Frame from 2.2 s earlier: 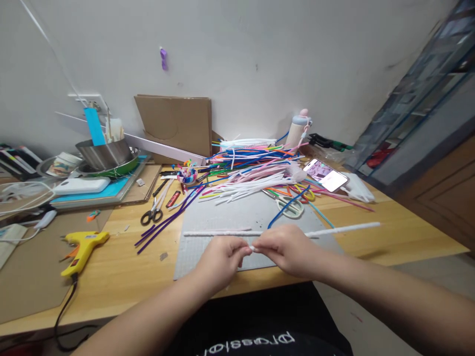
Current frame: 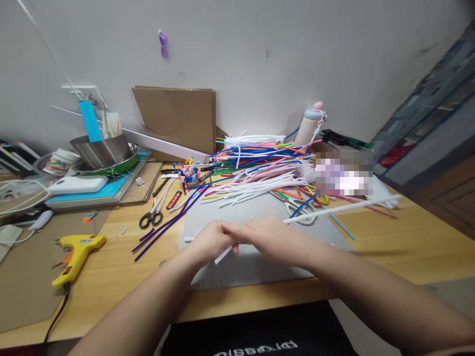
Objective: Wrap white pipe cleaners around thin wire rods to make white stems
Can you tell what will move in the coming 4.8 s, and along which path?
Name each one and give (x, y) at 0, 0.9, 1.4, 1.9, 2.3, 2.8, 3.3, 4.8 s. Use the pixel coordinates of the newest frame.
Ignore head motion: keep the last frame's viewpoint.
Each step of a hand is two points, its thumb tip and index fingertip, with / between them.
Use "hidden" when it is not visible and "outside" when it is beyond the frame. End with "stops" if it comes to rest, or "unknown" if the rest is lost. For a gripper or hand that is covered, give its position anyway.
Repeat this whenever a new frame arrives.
white pipe-cleaner-wrapped stem: (308, 215) (311, 227) (291, 230) (290, 225) (310, 226) (279, 226) (297, 225) (283, 231)
left hand: (240, 236)/(236, 251) (236, 231)/(234, 234) (239, 231)/(239, 236) (235, 228)/(238, 230) (241, 237)/(245, 236) (237, 228)/(236, 231) (234, 230)/(238, 214) (241, 234)/(240, 239)
right hand: (252, 240)/(221, 228) (248, 229)/(239, 228) (252, 229)/(241, 221) (252, 240)/(239, 238) (255, 226)/(245, 221) (250, 240)/(240, 241) (253, 233)/(242, 233) (253, 231)/(243, 228)

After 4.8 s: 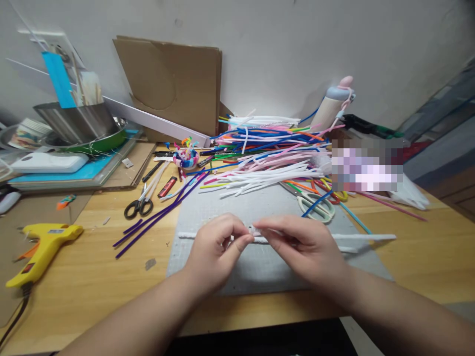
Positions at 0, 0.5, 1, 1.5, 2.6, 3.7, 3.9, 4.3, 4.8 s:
white pipe-cleaner-wrapped stem: (312, 237) (324, 234) (306, 238) (334, 234) (327, 231) (319, 233) (339, 227) (342, 225) (332, 218)
left hand: (250, 236)/(248, 243) (244, 236)/(247, 240) (245, 239)/(256, 233) (250, 234)/(242, 243) (250, 236)/(243, 246) (249, 237)/(247, 244) (250, 235)/(244, 246) (249, 239)/(247, 240) (253, 243)/(244, 256)
right hand: (266, 234)/(254, 229) (263, 241)/(245, 240) (261, 238)/(252, 238) (266, 240)/(248, 235) (264, 246)/(246, 242) (264, 243)/(251, 242) (264, 239)/(250, 239) (261, 237)/(259, 239) (264, 238)/(260, 248)

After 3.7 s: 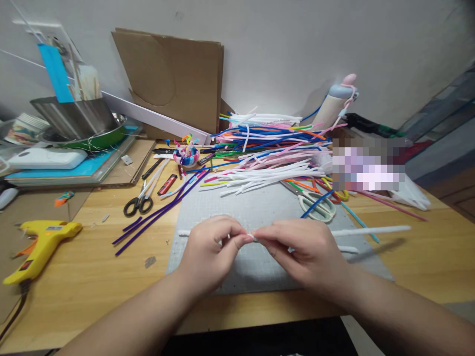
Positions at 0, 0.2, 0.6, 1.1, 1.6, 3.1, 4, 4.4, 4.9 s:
white pipe-cleaner-wrapped stem: (323, 233) (343, 228) (346, 225) (336, 218) (328, 209) (306, 227) (300, 222) (306, 218) (252, 185)
left hand: (250, 236)/(249, 244) (252, 235)/(245, 245) (251, 238)/(249, 240) (255, 243)/(246, 255) (230, 213)/(230, 215) (245, 232)/(243, 236) (236, 223)/(237, 227) (237, 221)/(230, 229) (157, 173)/(158, 181)
right hand: (266, 243)/(253, 241) (266, 239)/(252, 238) (263, 237)/(260, 238) (266, 238)/(261, 247) (271, 214)/(265, 212) (254, 235)/(251, 239) (264, 223)/(261, 229) (260, 224)/(255, 226) (292, 190)/(287, 193)

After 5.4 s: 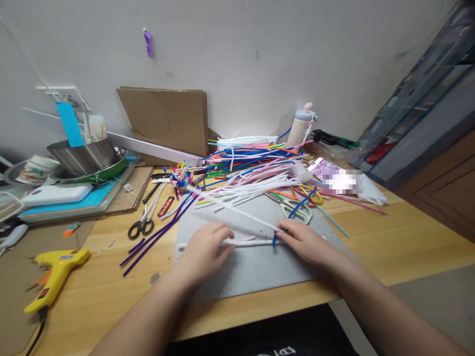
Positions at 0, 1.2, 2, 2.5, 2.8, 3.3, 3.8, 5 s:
white pipe-cleaner-wrapped stem: (245, 215) (253, 151) (316, 134) (236, 222) (240, 243) (245, 240) (241, 230) (232, 219)
white pipe-cleaner-wrapped stem: (251, 242) (250, 153) (315, 138) (236, 226) (240, 245) (245, 241) (241, 231) (231, 225)
short pale pink pipe cleaner: (243, 237) (243, 237) (236, 245) (247, 259) (244, 264) stops
blue pipe cleaner: (295, 211) (295, 211) (295, 211) (295, 211) (295, 211) (291, 203) (263, 189) (254, 220)
left hand: (231, 244)/(233, 242) (188, 219)/(174, 206) (227, 245)/(231, 245) (237, 257)/(242, 261) (229, 238)/(235, 232) (228, 243)/(238, 240) (229, 234)/(238, 230) (232, 221)/(231, 224)
right hand: (277, 232)/(277, 239) (278, 214)/(272, 221) (256, 213)/(256, 216) (278, 227)/(276, 233) (274, 242)/(273, 251) (281, 223)/(272, 224) (267, 194)/(264, 196) (241, 227)/(236, 234)

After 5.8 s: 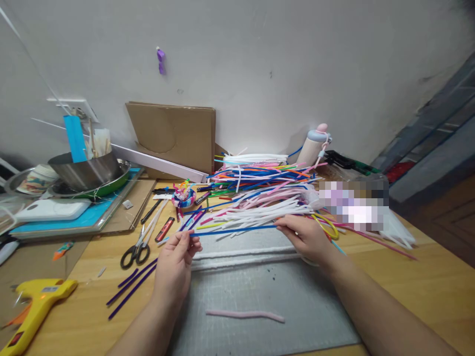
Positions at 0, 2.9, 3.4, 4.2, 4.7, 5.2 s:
short pale pink pipe cleaner: (245, 315) (235, 316) (240, 303) (242, 304) stops
blue pipe cleaner: (237, 230) (264, 232) stops
purple pipe cleaner: (148, 272) (148, 272) (163, 258) (240, 296) (235, 278) (254, 281)
purple pipe cleaner: (149, 264) (149, 264) (149, 264) (149, 264) (149, 264) (165, 257)
right hand: (281, 228)/(274, 227) (238, 319)/(240, 313) (245, 309)/(241, 299) (245, 303)/(235, 297) (254, 277)/(249, 278) (252, 284)/(241, 284)

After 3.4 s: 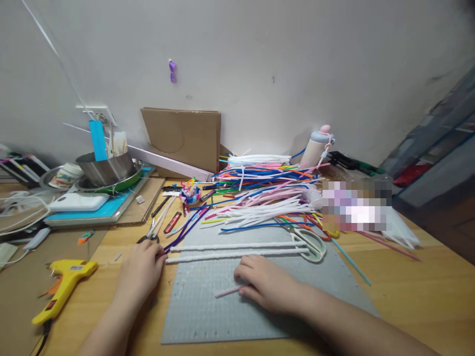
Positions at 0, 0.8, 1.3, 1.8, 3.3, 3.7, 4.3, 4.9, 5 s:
purple pipe cleaner: (171, 246) (238, 280) (234, 265) (251, 268) (243, 284) (244, 283) (248, 261) (273, 230) (282, 220)
purple pipe cleaner: (181, 233) (181, 233) (181, 233) (173, 246) (237, 234) stops
translucent hot glue stick: (163, 213) (163, 213) (163, 213) (163, 213) (167, 203) (160, 210) (154, 242) (211, 273) (214, 276)
left hand: (165, 252)/(163, 256) (231, 284)/(232, 294) (208, 274)/(211, 283) (162, 249)/(160, 255) (171, 208)/(164, 211) (158, 215)/(153, 217) (173, 243)/(175, 241) (222, 281)/(228, 281) (223, 282)/(229, 282)
right hand: (242, 293)/(240, 284) (242, 285)/(234, 281) (252, 265)/(247, 266) (249, 271)/(239, 271) (247, 287)/(242, 287) (248, 286)/(244, 286) (258, 261)/(254, 262) (260, 227)/(261, 224) (277, 219)/(273, 216)

